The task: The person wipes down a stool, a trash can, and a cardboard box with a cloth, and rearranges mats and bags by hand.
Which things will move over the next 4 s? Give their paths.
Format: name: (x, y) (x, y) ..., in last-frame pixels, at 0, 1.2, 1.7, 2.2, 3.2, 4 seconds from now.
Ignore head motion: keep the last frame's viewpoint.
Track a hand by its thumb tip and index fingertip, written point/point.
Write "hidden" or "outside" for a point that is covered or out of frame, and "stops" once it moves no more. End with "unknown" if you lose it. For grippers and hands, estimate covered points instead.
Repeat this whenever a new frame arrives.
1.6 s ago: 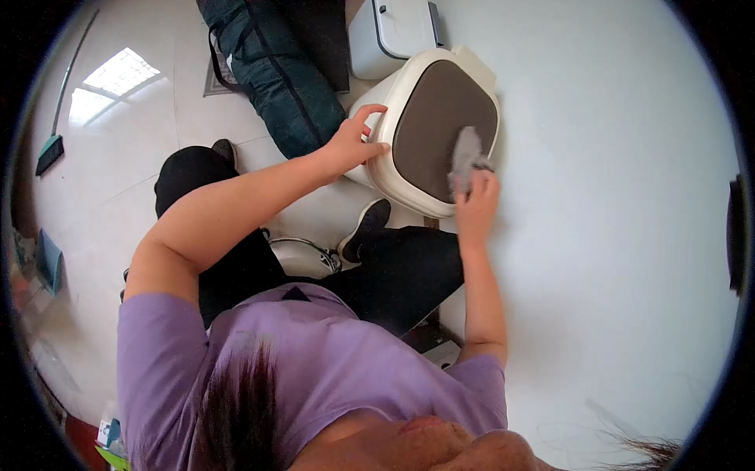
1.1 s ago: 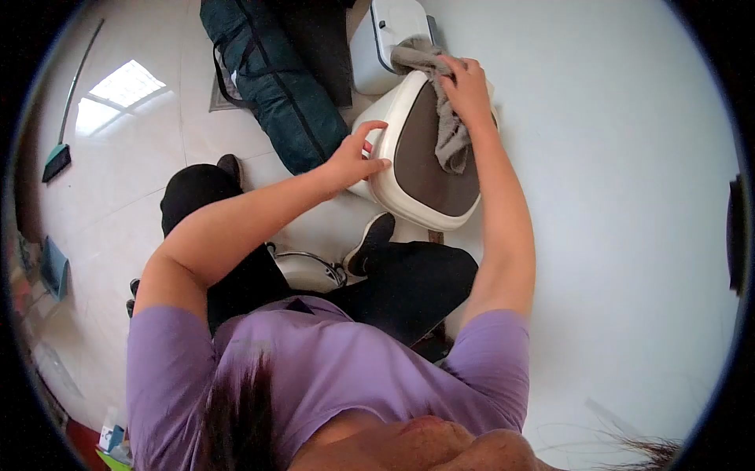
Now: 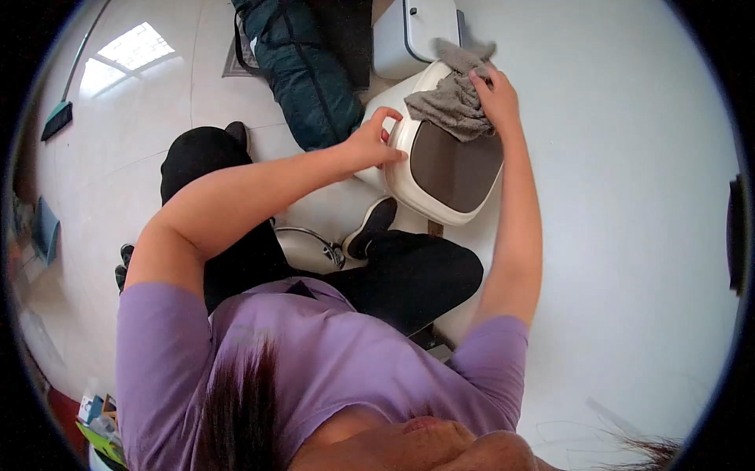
cream trash can with brown lid: (439, 153) (445, 151) (452, 150) (459, 148) (456, 160) (441, 138)
gray cleaning cloth: (455, 99) (481, 245) (485, 188) (502, 146) (407, 177) (439, 97)
left hand: (406, 157)/(402, 120) (414, 124)/(399, 99) (446, 132)/(452, 99) (448, 133)/(453, 97) (376, 158)/(377, 137) (448, 92)/(455, 70)
right hand: (480, 73)/(486, 66) (493, 231)/(504, 234) (489, 189)/(503, 186) (513, 146)/(521, 143) (400, 202)/(396, 184) (450, 172)/(473, 152)

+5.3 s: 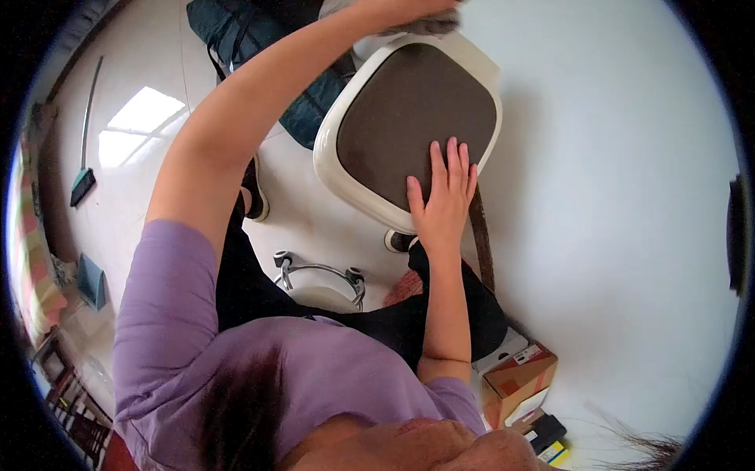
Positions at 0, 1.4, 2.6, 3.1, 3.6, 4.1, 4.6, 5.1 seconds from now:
cream trash can with brown lid: (410, 130) (435, 141) (401, 136) (350, 205) (335, 224) (341, 224) (369, 203) (364, 207)
gray cleaning cloth: (419, 26) (354, 42) (483, 160) (468, 187) (435, 178) (423, 152) (442, 166) (485, 197)
left hand: (459, 6)/(459, 3) (392, 11)/outside (377, 91)/(354, 82) (287, 194)/(277, 160) (264, 227)/(249, 189) (266, 230)/(250, 188) (314, 170)/(299, 139) (311, 171)/(298, 139)
right hand: (413, 179)/(437, 146) (416, 180)/(445, 151) (514, 160)/(490, 141) (494, 199)/(467, 181) (445, 184)/(434, 178) (422, 145)/(422, 141) (413, 236)/(409, 222) (458, 211)/(489, 180)

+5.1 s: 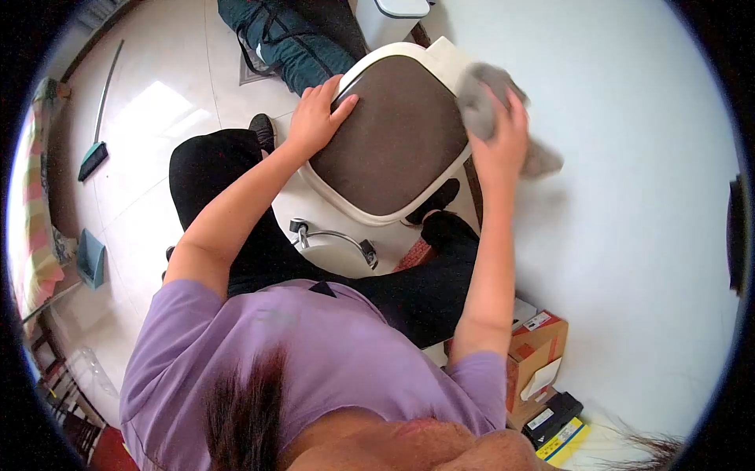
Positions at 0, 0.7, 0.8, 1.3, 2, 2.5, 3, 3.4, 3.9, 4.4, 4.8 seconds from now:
cream trash can with brown lid: (392, 132) (387, 134) (383, 134) (381, 133) (381, 132) (384, 132) (407, 123) (432, 101) (399, 73) (397, 98) (422, 127)
gray cleaning cloth: (488, 104) (453, 71) (422, 73) (427, 81) (443, 91) (408, 63) (513, 184) (475, 176) (391, 135) (293, 98) (411, 77)
left hand: (352, 98)/(341, 77) (351, 103)/(337, 81) (351, 103)/(336, 80) (352, 101)/(337, 79) (353, 99)/(339, 77) (356, 98)/(342, 75) (382, 91)/(359, 68) (417, 76)/(388, 53) (367, 70)/(363, 63) (298, 95)/(300, 92) (412, 99)/(408, 79)
right hand: (470, 118)/(489, 89) (461, 80)/(457, 51) (445, 80)/(436, 52) (445, 85)/(426, 62) (453, 87)/(440, 69) (414, 60)/(402, 40) (525, 157)/(527, 152) (538, 170)/(518, 149) (418, 124)/(426, 109) (398, 109)/(419, 79) (462, 147)/(472, 120)

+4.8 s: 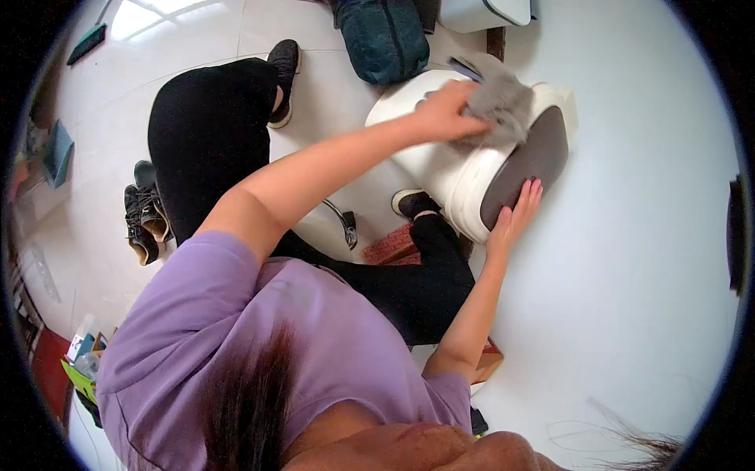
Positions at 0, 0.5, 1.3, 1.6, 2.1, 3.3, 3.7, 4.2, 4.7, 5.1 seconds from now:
cream trash can with brown lid: (478, 159) (499, 165) (504, 159) (507, 156) (504, 137) (468, 136) (474, 129) (484, 158) (491, 154) (472, 135)
gray cleaning cloth: (495, 104) (477, 85) (457, 124) (446, 131) (444, 167) (408, 94) (376, 112) (451, 76) (425, 111) (361, 162)
left hand: (485, 128)/(489, 101) (480, 98)/(473, 83) (453, 139)/(453, 126) (444, 163)/(449, 141) (418, 178)/(434, 170) (400, 122)/(392, 108) (378, 115)/(377, 115) (442, 94)/(440, 82) (419, 128)/(415, 112) (363, 137)/(367, 139)
right hand: (507, 206)/(528, 180) (523, 225)/(541, 205) (513, 193)/(533, 176) (497, 173)/(521, 156) (482, 159)/(510, 139) (486, 165)/(511, 143) (500, 198)/(524, 173) (499, 237)/(526, 215) (513, 205)/(535, 189) (481, 136)/(508, 118)

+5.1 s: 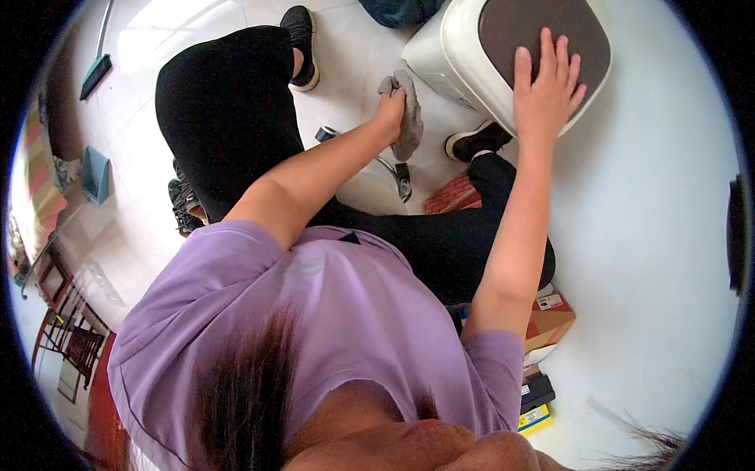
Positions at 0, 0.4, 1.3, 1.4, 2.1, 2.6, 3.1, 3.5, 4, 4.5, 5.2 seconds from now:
cream trash can with brown lid: (513, 57) (527, 79) (554, 131) (554, 131) (565, 108) (578, 100) (606, 59) (560, 49) (553, 61) (553, 91) (534, 90)
gray cleaning cloth: (405, 113) (428, 100) (430, 151) (417, 161) (420, 102) (446, 138) (508, 114) (478, 62) (475, 34) (510, 100) (483, 65)
left hand: (402, 87)/(406, 89) (424, 78)/(433, 83) (447, 193)/(455, 154) (457, 160)/(467, 135) (550, 103)/(575, 90) (555, 98)/(580, 81) (534, 168)/(556, 75) (520, 35)/(507, 6) (528, 6)/(519, 2) (551, 76)/(548, 68) (530, 79)/(528, 69)

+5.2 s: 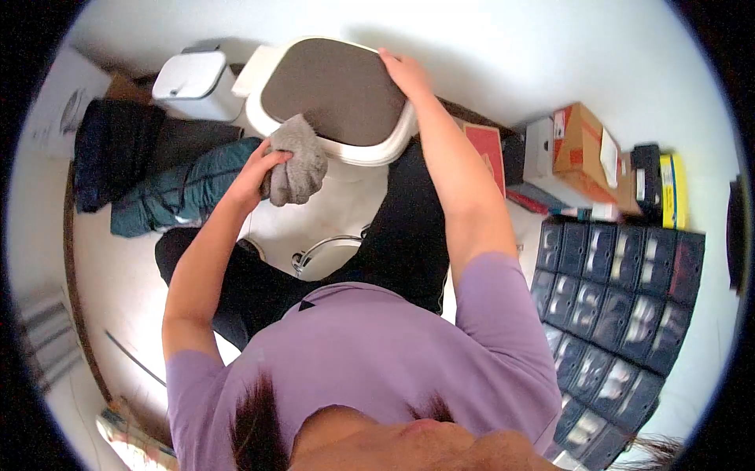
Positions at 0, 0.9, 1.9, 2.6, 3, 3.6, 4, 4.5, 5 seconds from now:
cream trash can with brown lid: (333, 101) (356, 80) stops
gray cleaning cloth: (294, 160) (297, 91) (352, 53) stops
long dark green duffel bag: (184, 191) (184, 191) (184, 191) (199, 195) (186, 200) (141, 240) (124, 302) (192, 350) (196, 369)
left hand: (287, 155)/(290, 139) (212, 141)/(234, 114) (157, 238)/(165, 245) (191, 230)/(198, 229) (169, 202)/(171, 212) (125, 258)/(130, 263) (131, 344)/(139, 351) (203, 401)/(208, 402) (210, 404)/(215, 396)
right hand: (379, 52)/(389, 58) (256, 161)/(246, 110) (201, 178)/(193, 159) (188, 186)/(181, 175) (187, 187)/(180, 176) (187, 184)/(184, 171) (185, 186)/(180, 175) (184, 184)/(179, 172) (165, 194)/(162, 184)

